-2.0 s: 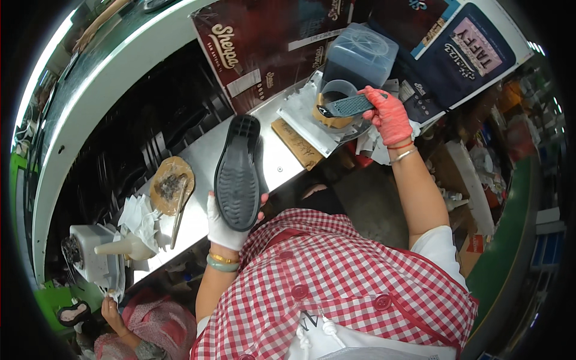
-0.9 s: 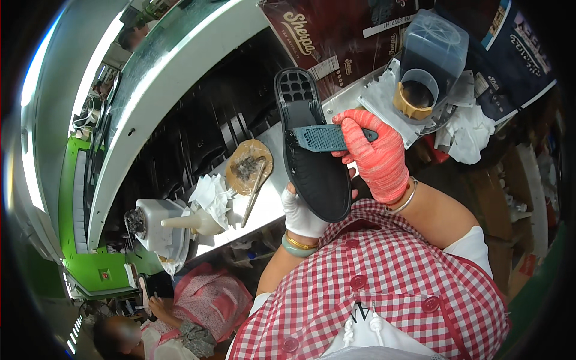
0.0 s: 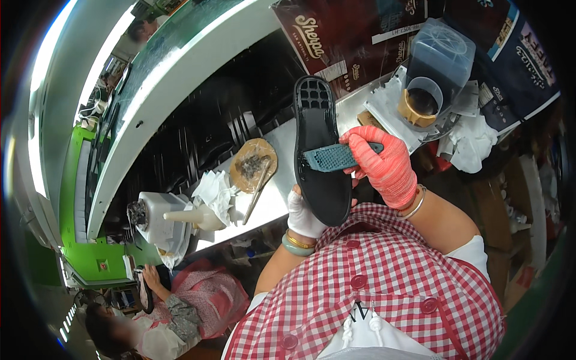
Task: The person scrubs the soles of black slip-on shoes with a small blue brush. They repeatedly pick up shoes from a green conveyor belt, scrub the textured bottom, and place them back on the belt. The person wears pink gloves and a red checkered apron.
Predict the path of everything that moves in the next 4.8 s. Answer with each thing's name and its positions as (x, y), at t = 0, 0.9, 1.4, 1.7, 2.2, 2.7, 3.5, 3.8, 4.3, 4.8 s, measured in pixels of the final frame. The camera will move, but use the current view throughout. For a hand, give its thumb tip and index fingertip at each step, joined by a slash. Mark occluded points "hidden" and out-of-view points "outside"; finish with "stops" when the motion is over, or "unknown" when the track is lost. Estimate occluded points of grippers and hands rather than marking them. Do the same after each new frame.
small blue brush: (337, 157) (311, 204) (275, 203) (274, 197) (292, 181) (330, 167) (313, 134) (381, 112) (344, 127) (332, 135)
black shoe sole: (320, 150) (334, 165) (310, 196) (302, 193) (309, 188) (306, 189) (294, 154) (229, 102) (185, 28) (185, 28)
black shoe sole: hidden hidden hidden hidden hidden hidden hidden (96, 132) (96, 132) (113, 115)
left hand: (294, 187)/(333, 161) (282, 178)/(315, 167) (274, 181)/(302, 184) (268, 180)/(289, 185) (272, 178)/(287, 182) (261, 168)/(283, 177) (246, 178)/(276, 152) (155, 154)/(201, 102) (199, 108)/(208, 97) (114, 133)/(108, 127)
right hand: (352, 140)/(342, 142) (316, 185)/(312, 189) (268, 191)/(273, 192) (268, 184)/(274, 186) (285, 169)/(290, 171) (329, 143)/(330, 150) (333, 136)/(327, 125) (402, 140)/(404, 115) (362, 152)/(359, 138) (347, 158)/(338, 146)

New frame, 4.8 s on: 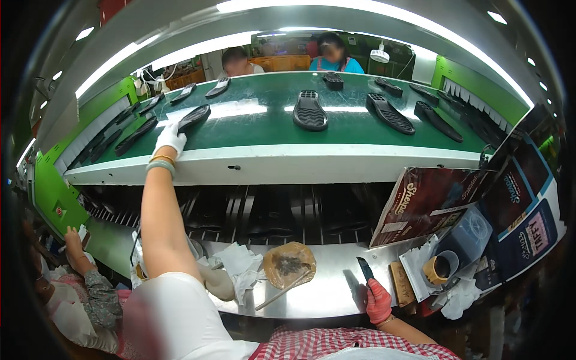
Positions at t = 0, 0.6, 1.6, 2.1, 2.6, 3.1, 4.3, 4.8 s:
small blue brush: (366, 271) (362, 271) (454, 268) (451, 267) (418, 291) (384, 301) (370, 327) (360, 329)
black shoe sole: (193, 119) (178, 116) (365, 294) (379, 291) (376, 292) (371, 292) (374, 308) (369, 330)
left hand: (179, 135)/(176, 123) (169, 126)/(160, 126) (328, 300)/(346, 304) (349, 299)/(363, 295) (340, 296)/(362, 291) (327, 297)/(354, 290) (335, 290)/(367, 297) (346, 293)/(371, 305)
right hand: (369, 292)/(369, 281) (366, 292)/(368, 280) (463, 263)/(460, 260) (460, 260)/(456, 259) (439, 278)/(431, 279) (397, 290)/(390, 289) (378, 316)/(371, 314) (358, 322)/(355, 320)

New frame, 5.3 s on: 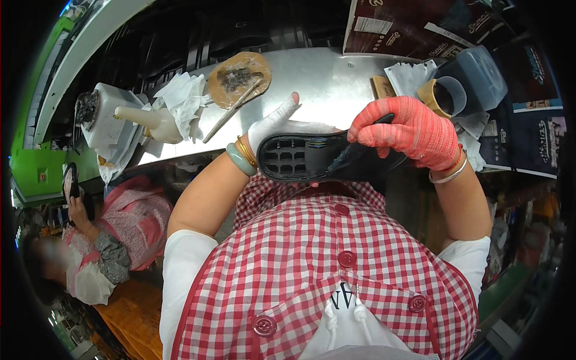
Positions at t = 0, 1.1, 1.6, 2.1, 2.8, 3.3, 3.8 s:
small blue brush: (353, 149) (457, 109) (379, 101) (383, 93) (408, 69) (368, 117) (344, 146)
black shoe sole: (328, 157) (313, 110) (344, 85) (347, 87) (351, 97) (341, 93) (330, 98)
left hand: (292, 90)/(333, 132) (275, 114)/(312, 117) (294, 98)/(348, 95) (314, 122)/(351, 105) (316, 143)/(354, 127) (302, 114)/(343, 111) (279, 106)/(323, 104)
right hand: (361, 135)/(356, 135) (473, 104)/(465, 104) (408, 95)/(392, 86) (411, 90)/(394, 80) (436, 63)/(418, 58) (393, 106)/(377, 104) (365, 133)/(350, 132)

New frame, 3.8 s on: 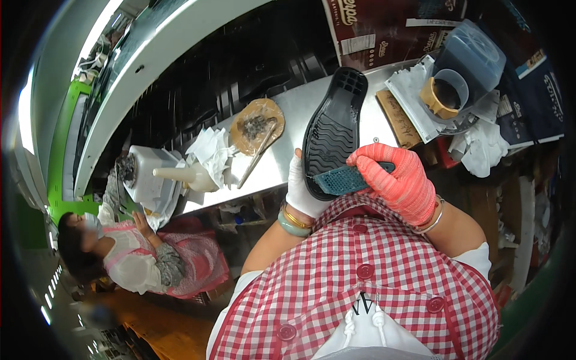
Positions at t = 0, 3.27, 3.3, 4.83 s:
small blue brush: (347, 178) (387, 102) (389, 99) (347, 108)
black shoe sole: (335, 131) (305, 147) (299, 145) outside
black shoe sole: hidden (73, 112) (73, 112) (100, 91)
left hand: (291, 150)/(330, 138) (246, 175)/(286, 146) (241, 179)/(281, 148) (107, 102)/(93, 109)
right hand: (362, 162)/(351, 163) (416, 129)/(415, 109) (415, 129)/(414, 110) (363, 137)/(363, 121)

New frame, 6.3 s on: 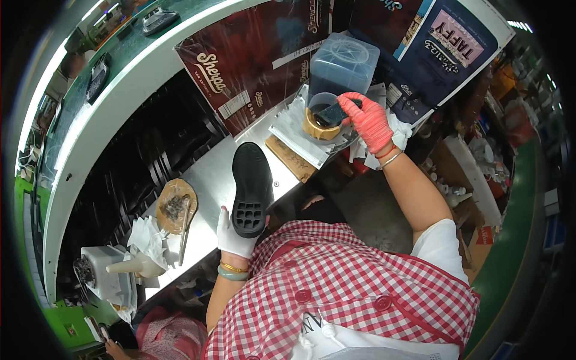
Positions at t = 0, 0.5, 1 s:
small blue brush: (335, 112) (337, 114) (285, 168)
black shoe sole: (251, 189) (262, 171) (244, 186)
left hand: (222, 208)/(246, 196) (249, 193)/(263, 174) (214, 206)/(253, 186)
right hand: (343, 99)/(339, 99) (345, 100)/(341, 100) (304, 140)/(295, 146)

